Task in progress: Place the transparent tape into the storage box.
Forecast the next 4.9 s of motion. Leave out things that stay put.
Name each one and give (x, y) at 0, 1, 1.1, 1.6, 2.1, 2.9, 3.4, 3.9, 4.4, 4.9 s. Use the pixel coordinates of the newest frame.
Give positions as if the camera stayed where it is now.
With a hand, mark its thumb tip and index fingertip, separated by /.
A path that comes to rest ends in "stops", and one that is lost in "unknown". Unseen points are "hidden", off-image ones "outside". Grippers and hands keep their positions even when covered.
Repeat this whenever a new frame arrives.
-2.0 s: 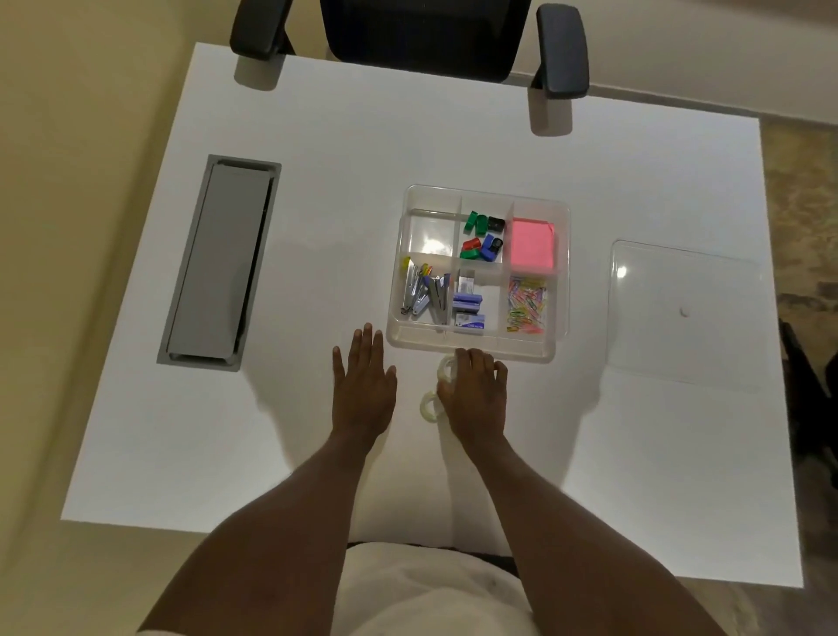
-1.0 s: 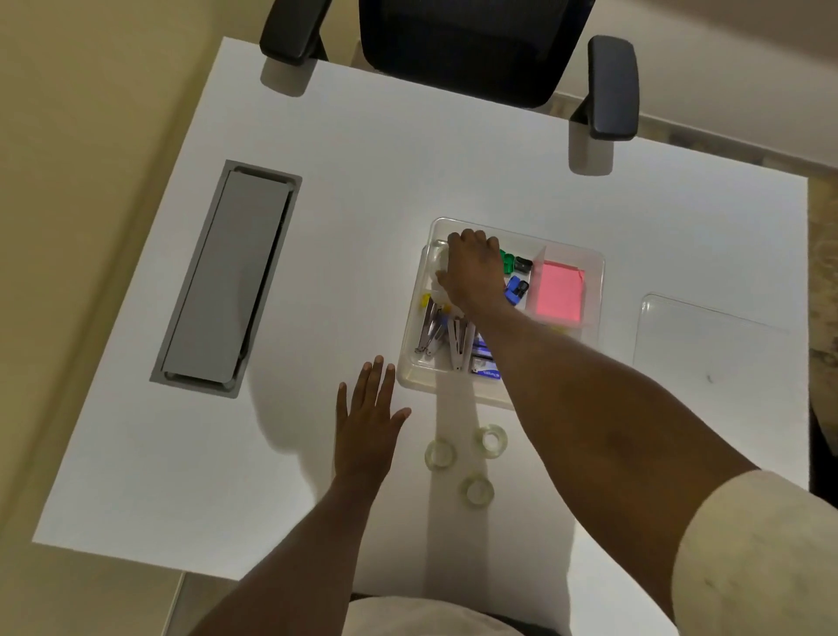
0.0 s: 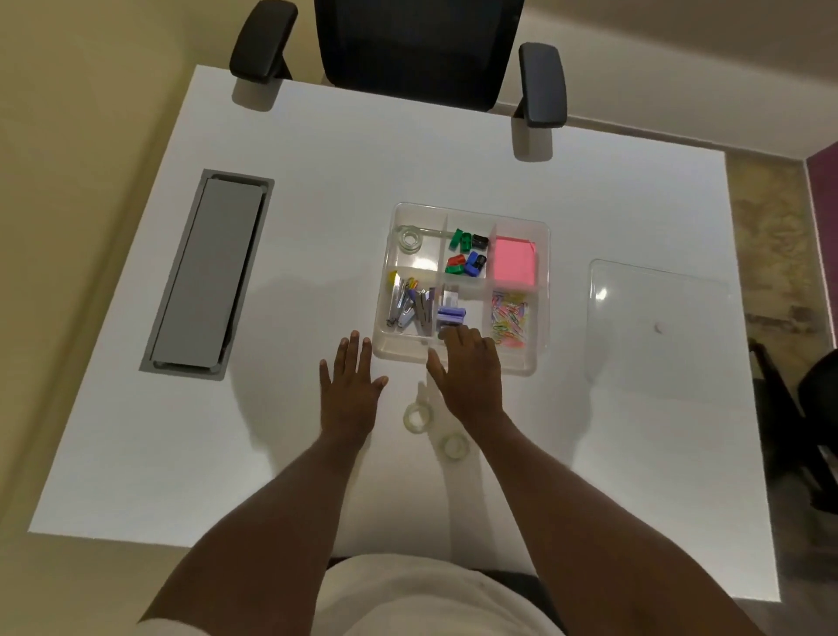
transparent tape roll: hidden (459, 376) (457, 353) (436, 262) (432, 254) (428, 244) stops
transparent tape roll: (418, 417) (418, 417) (418, 417) (418, 417) (418, 417) (418, 417) (418, 417) (416, 417) (416, 365) (418, 251)
right hand: (435, 357)/(446, 344) (447, 387)/(468, 363) (446, 367)/(468, 341) (428, 273)/(443, 249) (442, 240)/(435, 230) (419, 302)/(427, 294) (410, 410)/(424, 386) (412, 434)/(420, 402) (409, 378)/(423, 344) (418, 265)/(424, 238)

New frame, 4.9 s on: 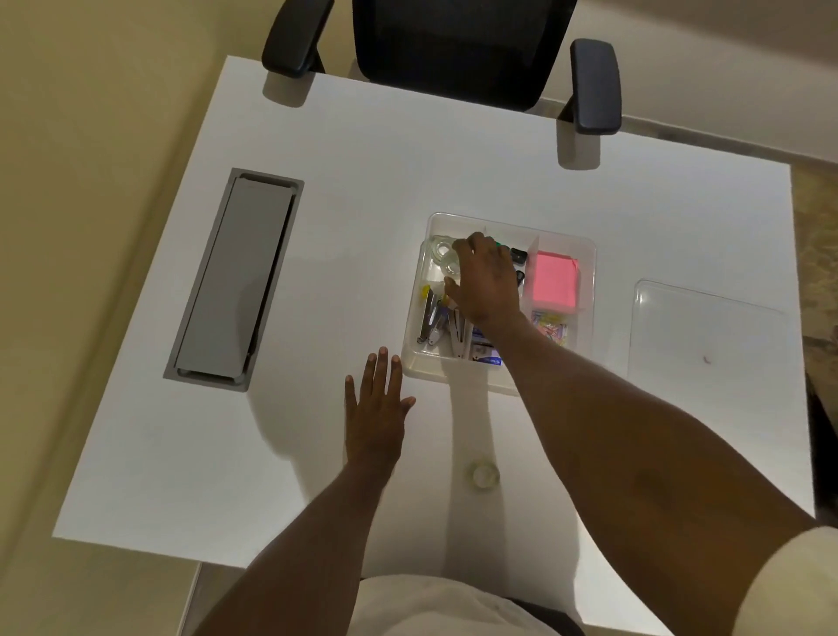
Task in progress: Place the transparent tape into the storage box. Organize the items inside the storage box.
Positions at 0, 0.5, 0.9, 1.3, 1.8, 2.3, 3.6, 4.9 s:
transparent tape roll: (453, 266) (436, 261) (440, 265) (440, 265) (440, 265) (440, 265) (440, 265) hidden
transparent tape roll: (483, 475) (483, 475) (483, 475) (483, 475) (482, 475) (482, 475) (458, 262) (465, 258)
left hand: (409, 398)/(391, 358) (410, 398)/(391, 359) (410, 397)/(391, 357) (412, 396)/(392, 356) (410, 397)/(393, 356) (410, 398)/(393, 358) (409, 397)/(392, 358) (443, 268)/(442, 247)
right hand: (453, 282)/(461, 254) (445, 273)/(444, 244) (446, 272)/(452, 259) (441, 335)/(446, 324) (466, 459)/(480, 435) (477, 493)/(487, 461) (459, 271)/(472, 250) (475, 273)/(475, 254)

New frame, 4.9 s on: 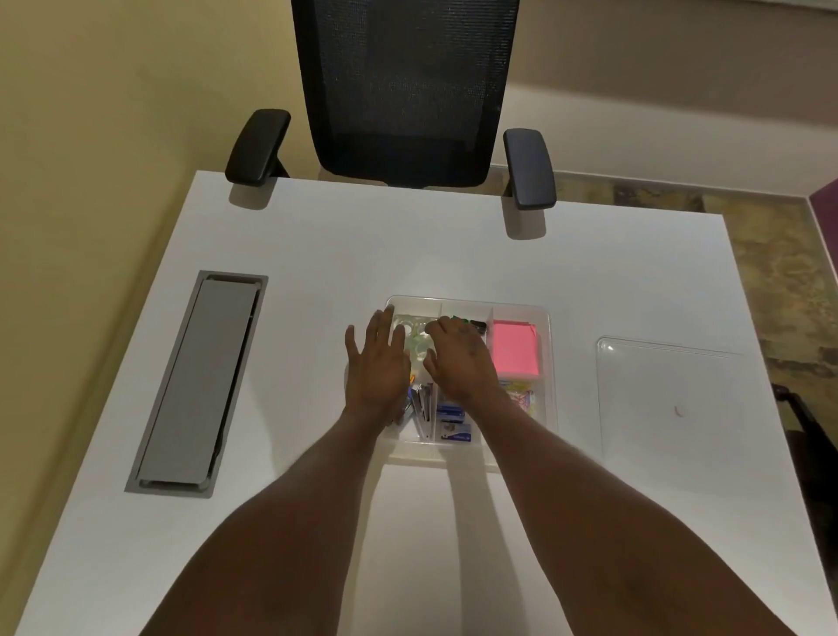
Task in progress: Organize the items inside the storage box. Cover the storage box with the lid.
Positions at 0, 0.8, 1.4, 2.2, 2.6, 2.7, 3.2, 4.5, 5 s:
left hand: (401, 351)/(399, 329) (408, 331)/(403, 322) (415, 337)/(409, 333) (406, 352)/(401, 359) (411, 350)/(406, 355) (412, 350)/(406, 354) (413, 349)/(409, 352) (449, 456)/(443, 428) (586, 469)/(570, 438)
right hand: (432, 353)/(431, 334) (428, 347)/(426, 330) (422, 349)/(426, 324) (431, 370)/(431, 365) (428, 371)/(434, 365) (428, 368)/(434, 363) (421, 376)/(430, 364) (498, 474)/(511, 438) (651, 484)/(663, 462)

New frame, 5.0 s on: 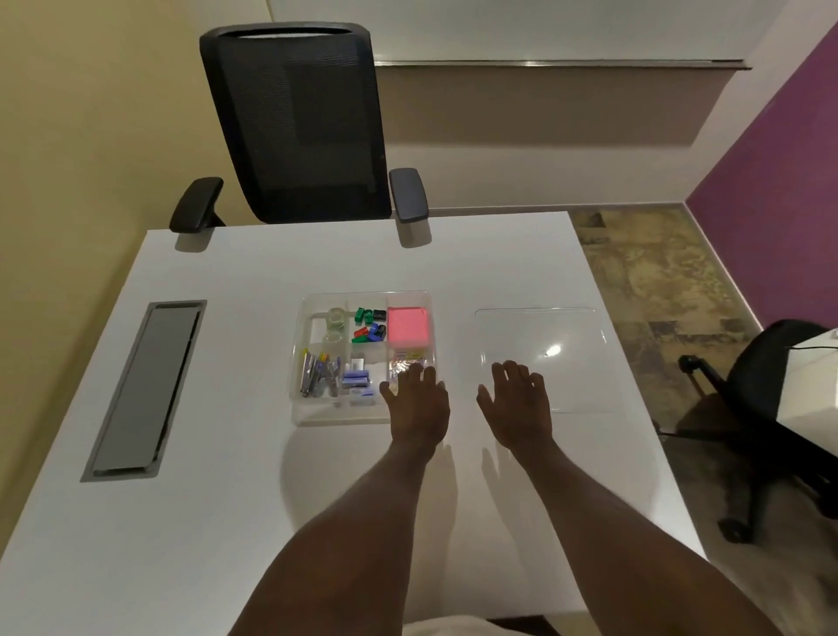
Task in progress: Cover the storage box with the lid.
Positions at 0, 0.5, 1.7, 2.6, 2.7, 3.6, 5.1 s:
clear plastic box lid: (545, 357) (545, 357) (535, 315) (388, 266) (379, 270) (364, 334) (372, 344)
left hand: (441, 383)/(432, 368) (499, 361)/(484, 350) (464, 310)/(462, 296) (296, 273)/(295, 272) (280, 278)/(285, 278) (291, 332)/(288, 331) (387, 308)/(377, 283)
right hand: (490, 387)/(504, 374) (582, 364)/(595, 352) (618, 323)/(612, 317) (490, 277)/(482, 272) (480, 278)/(474, 273) (437, 322)/(443, 323) (397, 312)/(415, 285)

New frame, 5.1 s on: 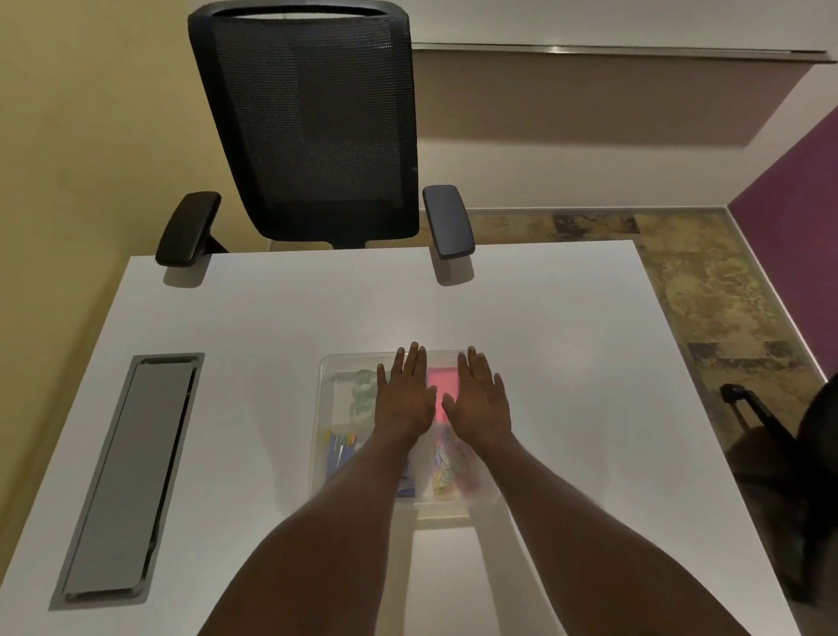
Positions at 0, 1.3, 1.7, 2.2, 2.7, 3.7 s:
clear plastic box lid: (412, 426) (400, 434) stops
left hand: (432, 382)/(418, 347) (352, 445)/(335, 410) (352, 451)/(333, 416) (353, 451)/(333, 416) (358, 463)/(339, 422) (381, 532)/(381, 477)
right hand: (445, 388)/(466, 351) (445, 400)/(461, 364) (446, 409)/(461, 373) (457, 455)/(470, 419) (450, 459)/(463, 421) (411, 558)/(407, 508)

